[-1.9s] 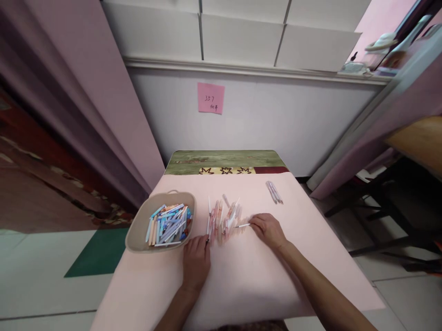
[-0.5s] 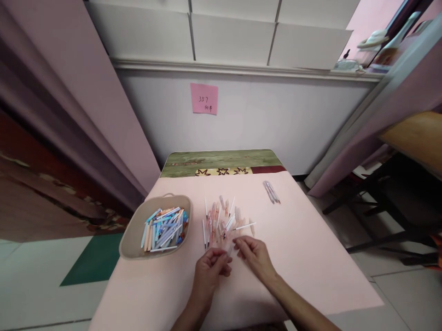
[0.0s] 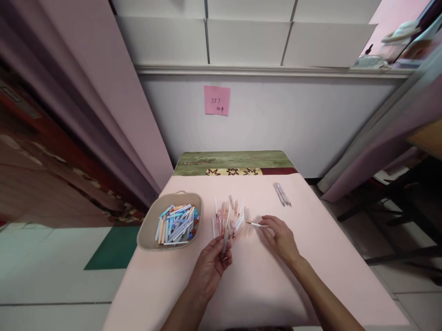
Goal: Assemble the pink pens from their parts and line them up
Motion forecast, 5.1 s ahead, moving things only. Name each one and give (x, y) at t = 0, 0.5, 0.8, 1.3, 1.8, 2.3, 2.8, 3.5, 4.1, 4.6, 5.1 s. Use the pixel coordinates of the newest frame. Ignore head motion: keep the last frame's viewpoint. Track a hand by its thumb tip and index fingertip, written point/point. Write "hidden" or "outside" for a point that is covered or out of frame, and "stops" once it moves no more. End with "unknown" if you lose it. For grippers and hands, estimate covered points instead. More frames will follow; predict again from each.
grayish pink pen barrel: (225, 242) (223, 241) (224, 242) (235, 259) (218, 250) (230, 248) (232, 253) (233, 255) (233, 274) (233, 309) (220, 272)
white pen refill: (258, 224) (246, 231) (247, 234) (241, 254) (215, 239) (230, 235) (236, 241) (236, 245) (234, 252) (234, 285) (215, 262)
translucent pink pen top: (261, 227) (261, 227) (261, 227) (261, 227) (275, 224) (256, 226) (243, 223) (240, 232) (234, 229) (261, 224) (260, 230)
left hand: (227, 242)/(227, 239) (226, 242)/(227, 236) (228, 244)/(231, 238) (238, 261)/(240, 256) (222, 251)/(219, 243) (233, 250)/(229, 243) (237, 258)/(234, 252) (238, 260)/(236, 254) (233, 271)/(240, 261) (236, 305)/(239, 298) (220, 274)/(219, 265)
right hand: (263, 227)/(258, 225) (261, 230)/(255, 228) (259, 233)/(253, 233) (246, 253)/(240, 247) (275, 227)/(281, 230) (259, 225)/(258, 222) (248, 221)/(248, 221) (242, 228)/(241, 227) (238, 230)/(227, 229) (263, 224)/(256, 222) (261, 229)/(264, 233)

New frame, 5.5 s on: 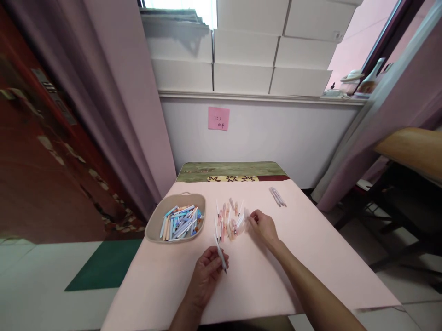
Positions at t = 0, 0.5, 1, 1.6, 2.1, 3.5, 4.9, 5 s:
grayish pink pen barrel: (222, 258) (221, 257) (221, 257) (221, 258) (222, 258) (245, 267) stops
translucent pink pen top: hidden hidden hidden hidden (234, 224) (242, 236) stops
left hand: (222, 258)/(221, 251) (222, 259)/(220, 253) (222, 260)/(221, 254) (222, 260)/(221, 254) (222, 259)/(221, 254) (245, 263)/(248, 258) stops
right hand: (251, 218)/(251, 220) (233, 234)/(236, 230) (235, 232)/(240, 229) (239, 229)/(241, 227) (235, 224)/(239, 227) (244, 238)/(235, 243) stops

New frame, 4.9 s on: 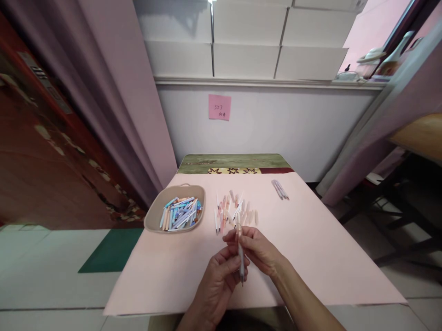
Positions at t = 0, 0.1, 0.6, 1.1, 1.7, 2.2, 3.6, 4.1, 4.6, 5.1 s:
grayish pink pen barrel: (242, 264) (241, 262) (239, 262) (237, 262) (238, 256) (246, 252) (285, 191) stops
translucent pink pen top: (239, 232) (238, 231) (235, 228) (234, 229) (234, 228) (246, 229) (281, 182) stops
right hand: (238, 237)/(229, 240) (240, 234)/(229, 238) (240, 233)/(227, 239) (236, 239)/(234, 245) (236, 243)/(237, 249) (253, 233)/(253, 239) (285, 184)/(287, 189) (287, 183)/(287, 184) (249, 196)/(247, 197) (257, 194)/(255, 197)

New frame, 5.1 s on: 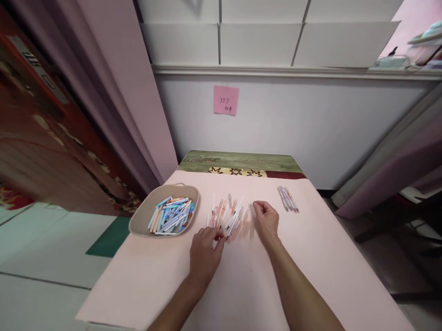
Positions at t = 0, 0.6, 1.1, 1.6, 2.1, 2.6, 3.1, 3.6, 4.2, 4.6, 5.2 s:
pink pen barrel: hidden (225, 221) (216, 234) (206, 247) (206, 246) (205, 249) (204, 256) (206, 257) (200, 251) (200, 250) (206, 253)
white pen refill: hidden hidden hidden hidden hidden (226, 203) (228, 206) (233, 217) (230, 231) (240, 225) (225, 234)
left hand: (222, 237)/(223, 240) (238, 229)/(235, 229) (217, 234)/(218, 237) (205, 243)/(213, 241) (204, 244)/(207, 241) (205, 252)/(206, 247) (205, 251)/(208, 247) (205, 255)/(207, 252) (199, 253)/(198, 249) (200, 256)/(199, 251) (207, 259)/(208, 251)
right hand: (256, 204)/(254, 206) (249, 208)/(249, 213) (251, 208)/(249, 210) (234, 221)/(229, 223) (229, 219)/(226, 219) (225, 217)/(226, 214) (227, 208)/(227, 210) (229, 218)/(230, 223) (226, 232)/(228, 230) (238, 226)/(239, 221) (227, 230)/(222, 232)

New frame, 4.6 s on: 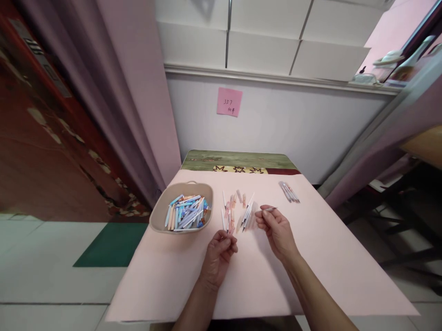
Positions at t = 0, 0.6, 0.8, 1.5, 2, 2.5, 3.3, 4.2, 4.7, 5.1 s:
pink pen barrel: (230, 236) (236, 238) (236, 239) (235, 245) (236, 244) (243, 244) (244, 245) (239, 252) stops
white pen refill: (266, 211) (256, 218) (255, 220) (238, 227) (235, 227) (246, 229) (247, 230) hidden hidden hidden
translucent pink pen top: hidden hidden hidden hidden (239, 216) (257, 202) (257, 204) (248, 224) stops
left hand: (231, 241)/(228, 238) (238, 243)/(236, 237) (239, 243)/(237, 238) (236, 244)/(239, 239) (239, 246)/(240, 242) (245, 247)/(246, 242) (246, 249)/(247, 244) (241, 242)/(248, 244) (246, 250)/(246, 246) (244, 249)/(245, 246)
right hand: (266, 211)/(263, 208) (259, 214)/(251, 218) (258, 215)/(251, 218) (259, 211)/(253, 211) (241, 225)/(242, 226) (259, 203)/(255, 201) (259, 202)/(255, 201) (252, 221)/(246, 218) (247, 227)/(248, 225) (247, 230)/(246, 232)

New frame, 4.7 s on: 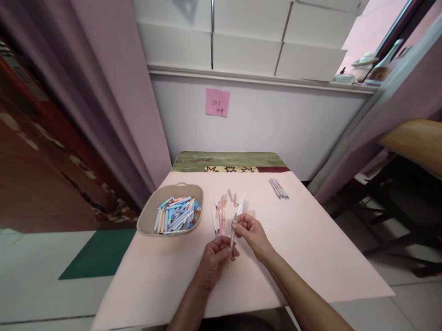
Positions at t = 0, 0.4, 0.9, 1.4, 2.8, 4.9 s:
pink pen barrel: (231, 251) (230, 252) (231, 250) (231, 248) (234, 248) (285, 190)
translucent pink pen top: (234, 225) (232, 224) (234, 224) (236, 224) (236, 226) (280, 181)
right hand: (233, 226)/(236, 224) (234, 229)/(234, 231) (234, 228)/(232, 227) (238, 226)/(231, 224) (235, 235)/(239, 237) (290, 189)/(288, 191)

